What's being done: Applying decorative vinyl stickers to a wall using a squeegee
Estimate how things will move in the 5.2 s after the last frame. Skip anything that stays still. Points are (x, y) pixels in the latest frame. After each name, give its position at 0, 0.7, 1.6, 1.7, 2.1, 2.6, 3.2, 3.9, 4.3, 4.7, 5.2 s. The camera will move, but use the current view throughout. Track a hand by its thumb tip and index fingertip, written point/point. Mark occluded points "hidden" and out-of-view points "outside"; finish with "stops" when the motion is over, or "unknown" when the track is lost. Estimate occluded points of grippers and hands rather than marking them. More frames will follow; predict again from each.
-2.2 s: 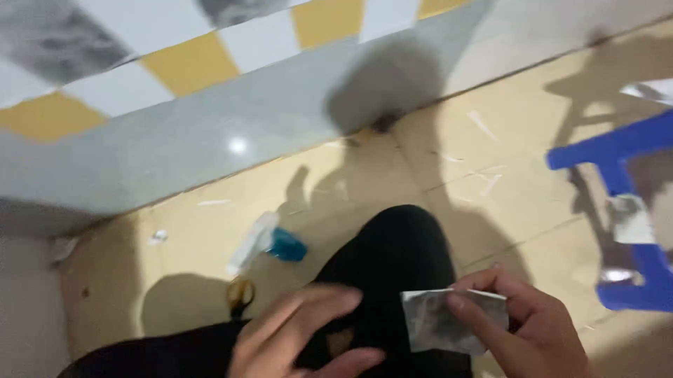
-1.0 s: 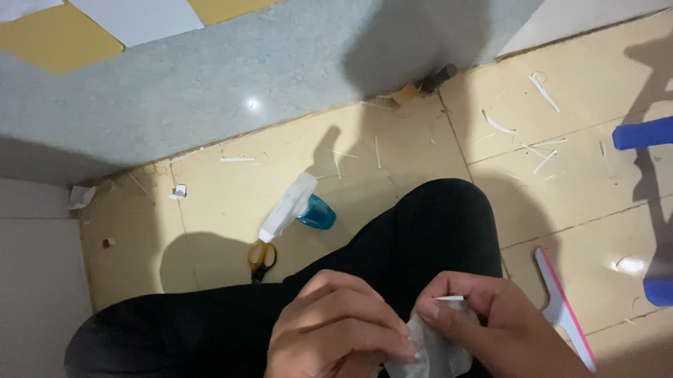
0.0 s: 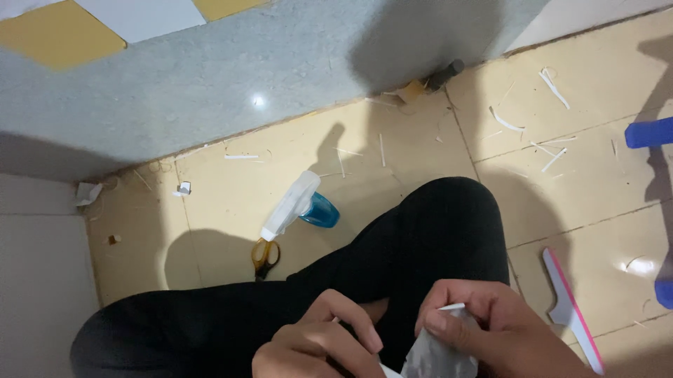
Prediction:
grey marble-patterned vinyl sticker: (440, 355) (431, 347) (463, 309) (460, 306) (456, 300) stops
small white backing paper scrap: (390, 372) (375, 364) (273, 272) (252, 263) (230, 262) (245, 265) (225, 282) (224, 297) (222, 292) (198, 294) (206, 293)
left hand: (335, 362)/outside (326, 370)/(326, 376) (275, 290)/(240, 242) (257, 284)/(220, 240) (237, 282)/(209, 262) (251, 286)/(232, 257) (244, 303)/(223, 259) (237, 321)/(214, 296) (217, 300)/(218, 290) (192, 312)/(166, 318) (217, 301)/(202, 295)
right hand: (433, 317)/(429, 336) (434, 313)/(424, 329) (472, 267)/(453, 278) (469, 268)/(453, 277) (464, 266)/(447, 273) (460, 262)/(442, 272) stops

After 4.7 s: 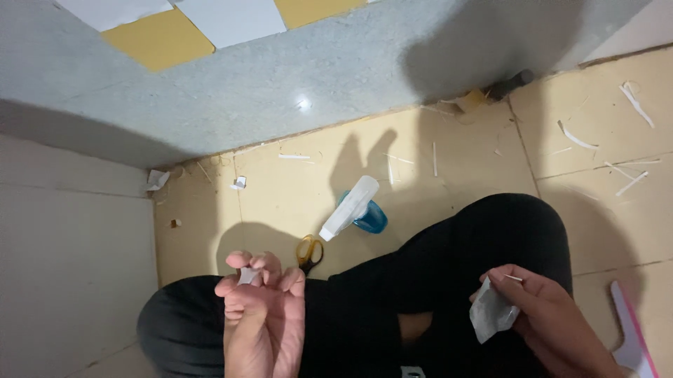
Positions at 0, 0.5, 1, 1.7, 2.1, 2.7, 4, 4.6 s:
small white backing paper scrap: (248, 276) (252, 277) (269, 245) (297, 252) (312, 273) (309, 299) hidden (333, 318)
left hand: (242, 292)/(222, 294) (261, 285)/(248, 278) (269, 268)/(261, 243) (290, 270)/(293, 247) (292, 271)/(305, 258) (305, 297)/(297, 293) (328, 374)/outside (337, 316)/(320, 290)

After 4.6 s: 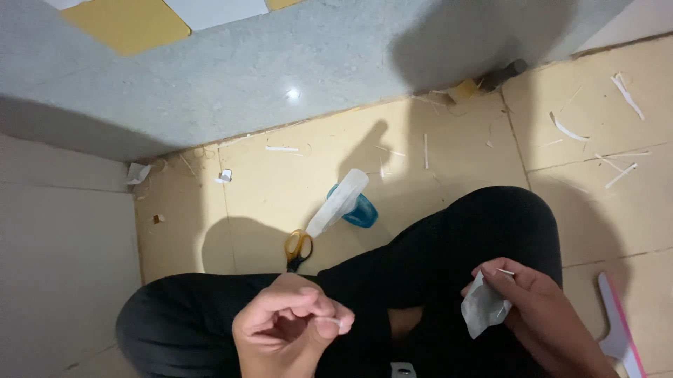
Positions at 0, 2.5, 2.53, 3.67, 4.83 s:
grey marble-patterned vinyl sticker: (484, 306) (456, 208) (454, 206) (407, 167) hidden
small white backing paper scrap: (329, 321) (241, 227) (243, 230) hidden hidden
left hand: (333, 319)/(315, 292) (236, 239)/(222, 247) (239, 239)/(226, 245) unknown
right hand: (493, 267)/(472, 280) (473, 228)/(470, 182) (471, 230)/(469, 180) (425, 188)/(420, 143) unknown

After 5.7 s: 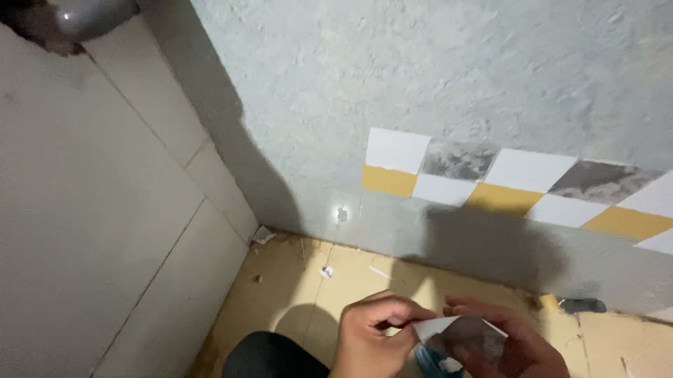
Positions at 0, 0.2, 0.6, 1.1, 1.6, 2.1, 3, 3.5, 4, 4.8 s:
grey marble-patterned vinyl sticker: (461, 338) (445, 308) (418, 142) (413, 121) (411, 125) (413, 126) (410, 127) (406, 119) stops
left hand: (411, 331)/(429, 321) (409, 304)/(420, 293) (392, 164)/(397, 132) (386, 133)/(394, 109) (381, 131)/(390, 112) (381, 129)/(391, 111) (402, 132)/(388, 116) (412, 136)/(384, 112) stops
right hand: (461, 353)/(461, 316) (463, 324)/(463, 286) (444, 156)/(436, 118) (433, 134)/(424, 100) (435, 132)/(422, 105) (436, 134)/(429, 104) (433, 130)/(422, 109) (431, 131)/(422, 106) (434, 131)/(422, 107) (423, 128)/(424, 102)

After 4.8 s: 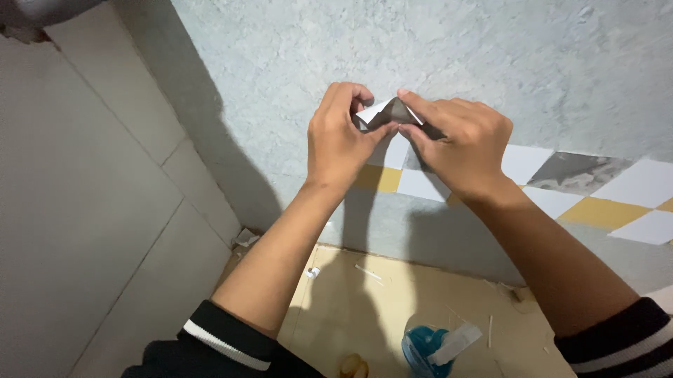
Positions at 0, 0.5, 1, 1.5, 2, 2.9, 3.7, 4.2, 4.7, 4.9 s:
left hand: (394, 127)/(366, 103) (394, 126)/(370, 104) (383, 122)/(372, 103) (375, 122)/(375, 100) (375, 120)/(377, 100) (372, 119)/(375, 99) (382, 123)/(373, 102) (395, 134)/(364, 102) stops
right hand: (404, 123)/(404, 95) (407, 127)/(410, 91) (405, 129)/(410, 89) (406, 125)/(411, 89) (407, 126)/(412, 90) (408, 127)/(412, 91) (408, 132)/(407, 96) (413, 137)/(403, 99) stops

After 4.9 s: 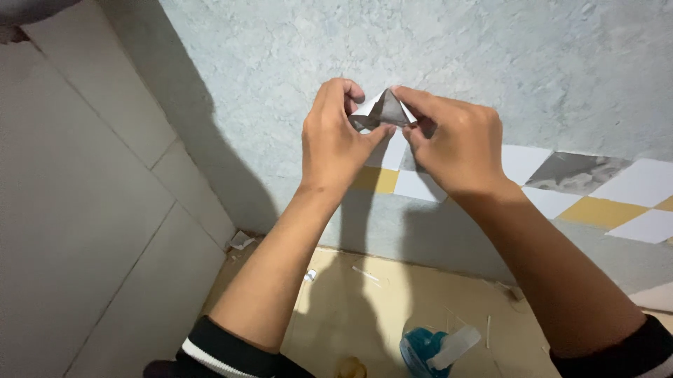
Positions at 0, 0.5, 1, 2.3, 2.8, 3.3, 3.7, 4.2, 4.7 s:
grey marble-patterned vinyl sticker: (384, 110) (381, 112) (381, 108) (388, 114) (387, 114) (384, 116) (379, 121) (379, 124) (394, 128)
left hand: (391, 131)/(357, 99) (390, 131)/(356, 101) (392, 130)/(359, 99) (394, 132)/(360, 100) (404, 135)/(359, 101) (404, 133)/(366, 108) (402, 129)/(363, 109) (389, 125)/(371, 111) (382, 123)/(384, 114)
right hand: (414, 130)/(400, 92) (412, 137)/(402, 98) (407, 132)/(392, 91) (441, 136)/(451, 89) (439, 134)/(449, 99) (420, 104)/(418, 96) (410, 105)/(416, 113) (399, 127)/(405, 126) (435, 171)/(428, 166)

